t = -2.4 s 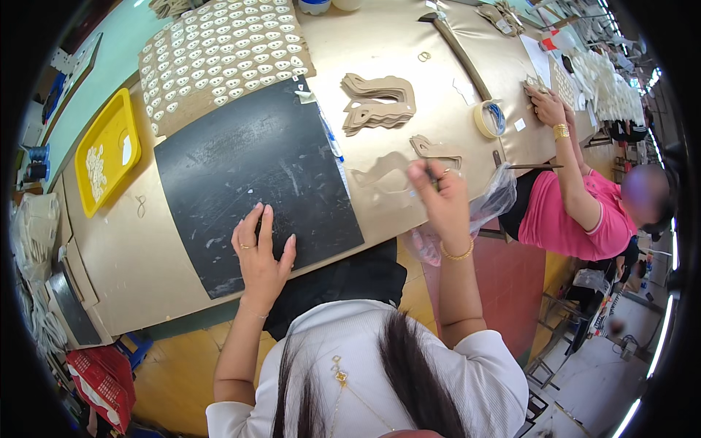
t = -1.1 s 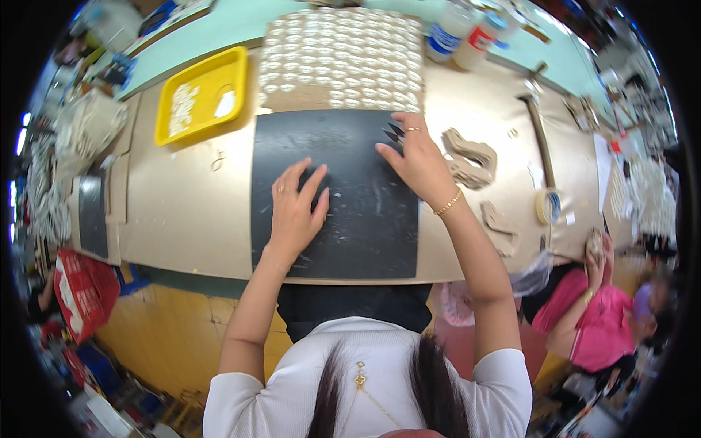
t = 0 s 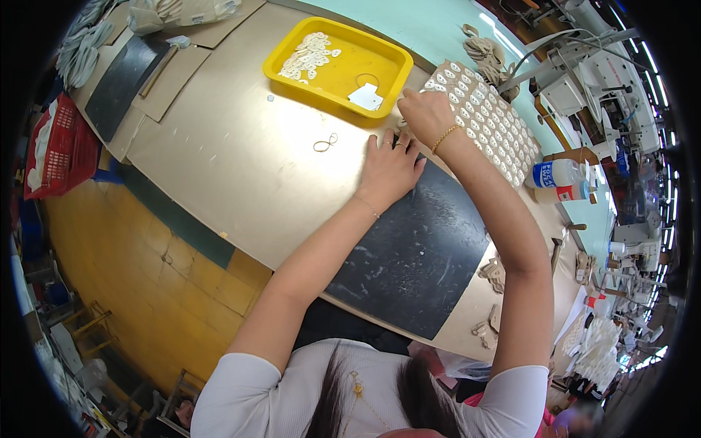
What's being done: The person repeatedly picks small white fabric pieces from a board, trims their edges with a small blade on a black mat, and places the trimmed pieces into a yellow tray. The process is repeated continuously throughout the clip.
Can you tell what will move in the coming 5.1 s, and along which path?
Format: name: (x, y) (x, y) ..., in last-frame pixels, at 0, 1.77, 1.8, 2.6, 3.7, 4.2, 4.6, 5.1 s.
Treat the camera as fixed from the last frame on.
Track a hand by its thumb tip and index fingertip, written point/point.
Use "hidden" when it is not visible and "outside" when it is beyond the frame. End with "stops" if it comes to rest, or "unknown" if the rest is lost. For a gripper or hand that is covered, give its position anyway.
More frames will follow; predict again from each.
thread snips with green and blue handle: (401, 124) hidden hidden (499, 278) (438, 264) stops
curved beige fabric strip: hidden hidden hidden (500, 261) (428, 272) stops
left hand: (419, 161)/(412, 142) (402, 282)/(415, 268) (402, 282)/(415, 268) (403, 270)/(412, 260) (390, 291)/(404, 281) stops
right hand: (411, 117)/(410, 114) (414, 263)/(420, 264) (414, 264)/(419, 264) (493, 273)/(498, 267) (426, 261)/(434, 259) stops

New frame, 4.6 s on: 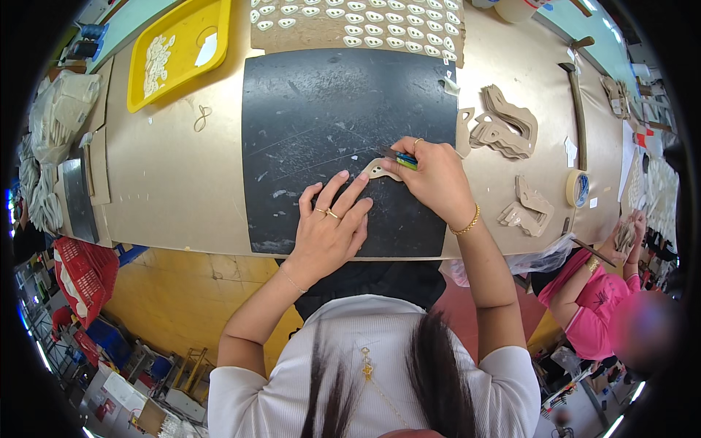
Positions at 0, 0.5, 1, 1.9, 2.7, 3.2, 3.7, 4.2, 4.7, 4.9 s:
thread snips with green and blue handle: (401, 159) (400, 160) (398, 161) (404, 158) (405, 200) (395, 201) (402, 184) (474, 182) (476, 163) (463, 170)
curved beige fabric strip: (392, 173) (391, 173) (389, 174) (389, 168) (404, 165) (392, 161) (386, 162) (424, 170) (429, 179) (432, 186)
left hand: (360, 219)/(367, 202) (359, 220)/(368, 202) (359, 222)/(373, 202) (372, 216)/(379, 204) (374, 215)/(384, 194) (363, 216)/(370, 198) (354, 205)/(360, 193) (373, 202)/(389, 184) (377, 209)/(397, 186) (383, 226)/(406, 206)
right hand: (382, 161)/(395, 153) (380, 165)/(395, 155) (378, 167)/(394, 156) (392, 166)/(403, 158) (418, 184)/(396, 168) (410, 182)/(383, 164) (414, 170)/(385, 157) (467, 170)/(460, 149) (454, 143)/(463, 162) (442, 162)/(463, 160)

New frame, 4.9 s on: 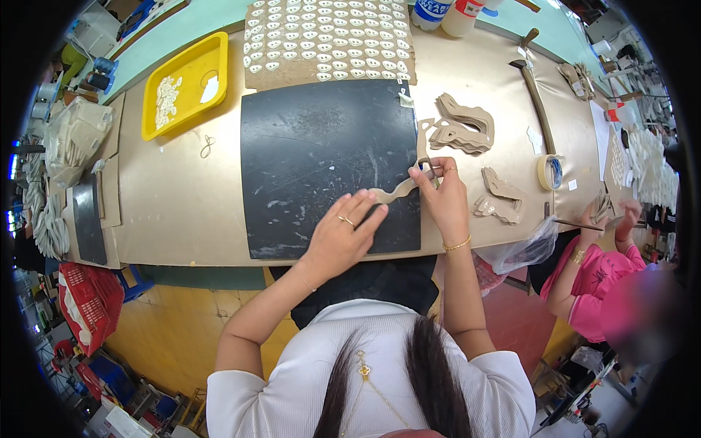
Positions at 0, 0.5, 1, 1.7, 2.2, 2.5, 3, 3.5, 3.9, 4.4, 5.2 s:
thread snips with green and blue handle: (432, 172) (465, 184) (523, 203) (507, 160) (334, 72) (340, 69) (349, 65) (399, 204) (386, 198) (475, 150) (489, 150)
curved beige fabric strip: (405, 188) (439, 193) (500, 207) (488, 202) stops
small white two-hole patch: hidden hidden hidden hidden (328, 75) (330, 72) (332, 67) (379, 192) (375, 194) (375, 194) (367, 197)
left hand: (367, 231)/(384, 208) (369, 236)/(380, 209) (365, 233)/(379, 206) (332, 170)/(334, 139) (297, 103)/(289, 86) (300, 102)/(292, 87) (304, 98)/(291, 86) (320, 145)/(322, 127) (359, 222)/(371, 199) (361, 212)/(370, 196) (362, 199)/(352, 178)
right hand: (411, 167)/(431, 164) (451, 176)/(453, 175) (509, 191)/(509, 186) (493, 158)/(506, 149) (346, 66)/(340, 69) (337, 72)/(336, 73) (349, 73)/(351, 63) (390, 205)/(400, 202) (384, 204)/(394, 202) (457, 149)/(460, 143) (470, 147)/(472, 145)

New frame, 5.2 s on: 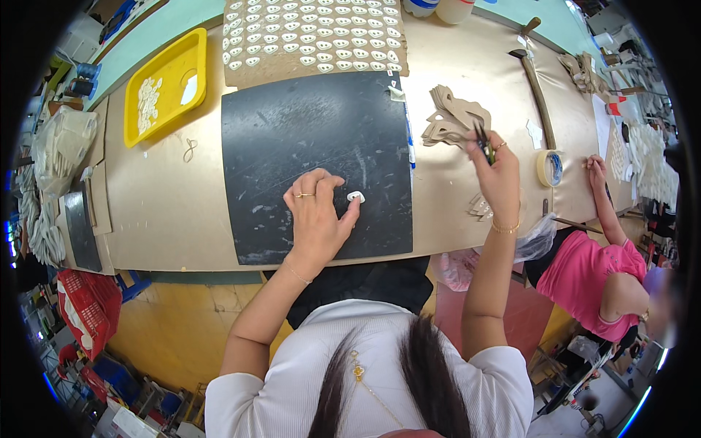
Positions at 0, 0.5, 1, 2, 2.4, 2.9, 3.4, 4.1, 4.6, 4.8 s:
thread snips with green and blue handle: (485, 146) (384, 192) (383, 192) (382, 194) (382, 194) (383, 195) (377, 240) (373, 230) (434, 215) (447, 216)
curved beige fabric strip: (464, 114) (371, 210) (370, 209) (372, 212) (373, 213) (373, 213) (388, 203) (380, 196) (391, 200) (394, 199)
left hand: (351, 200)/(339, 179) (333, 223)/(331, 209) (340, 232)/(347, 221) (344, 230)/(359, 203) (345, 230)/(357, 204) (347, 229)/(360, 204) (345, 233)/(359, 207) (350, 231)/(356, 220) (347, 229)/(352, 217) (346, 228)/(361, 200)
right hand: (465, 143)/(467, 140) (365, 196)/(377, 197) (367, 195)/(381, 197) (367, 200)/(381, 200) (369, 198)/(381, 199) (370, 201)/(380, 201) (388, 228)/(367, 205) (385, 220)/(364, 194) (413, 199)/(408, 180) (431, 207)/(431, 196)

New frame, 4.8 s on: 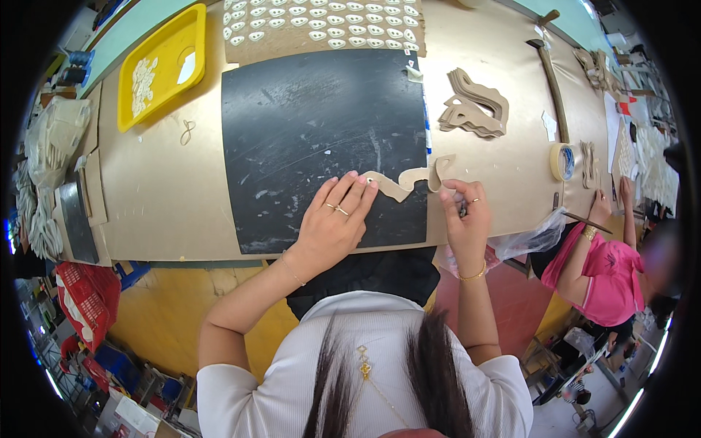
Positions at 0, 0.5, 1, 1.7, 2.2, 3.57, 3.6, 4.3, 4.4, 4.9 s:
thread snips with green and blue handle: (461, 205) (423, 177) (451, 215) (514, 203) (545, 198) (312, 20) (309, 20) (317, 16) (318, 16) (323, 13)
curved beige fabric strip: (406, 184) (398, 191) (414, 200) (474, 184) (500, 196) stops
small white two-hole patch: (371, 181) (372, 184) (373, 188) (442, 180) (486, 202) stops
left hand: (355, 214)/(373, 185) (365, 212)/(375, 188) (359, 207)/(366, 177) (348, 203)/(355, 175) (349, 203)/(358, 177) (284, 74)/(272, 60) stops
right hand: (445, 194)/(445, 183) (420, 182)/(423, 167) (435, 223)/(431, 211) (496, 193)/(497, 181) (538, 185)/(537, 187) (324, 12)/(316, 13) (320, 11)/(313, 12) (312, 12)/(307, 12) (312, 12)/(307, 13) (327, 20)/(328, 9)

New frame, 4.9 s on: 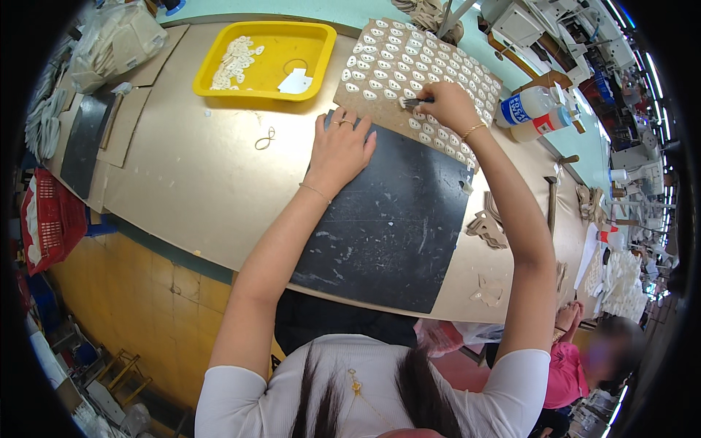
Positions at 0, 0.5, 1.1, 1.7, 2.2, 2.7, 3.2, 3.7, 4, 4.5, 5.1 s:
thread snips with green and blue handle: (417, 102) (439, 240) (419, 244) (488, 230) (489, 242) (431, 243) (428, 241) (428, 239) (430, 239) (429, 240) (425, 236)
curved beige fabric strip: hidden hidden hidden (492, 211) (494, 222) (419, 252) stops
small white two-hole patch: (404, 103) (423, 236) (416, 241) stops
left hand: (371, 135)/(367, 119) (366, 136)/(366, 108) (395, 259)/(410, 246) (399, 252)/(407, 243) (381, 256)/(394, 244) (383, 259)/(394, 247) (383, 263)/(401, 247) (387, 263)/(407, 247) stops
right hand: (418, 110)/(422, 100) (437, 250)/(446, 240) (427, 251)/(428, 251) (482, 228)/(488, 217) (484, 237)/(487, 229) (417, 243)/(425, 244) (416, 240)/(422, 242) (416, 240)/(424, 243) stops

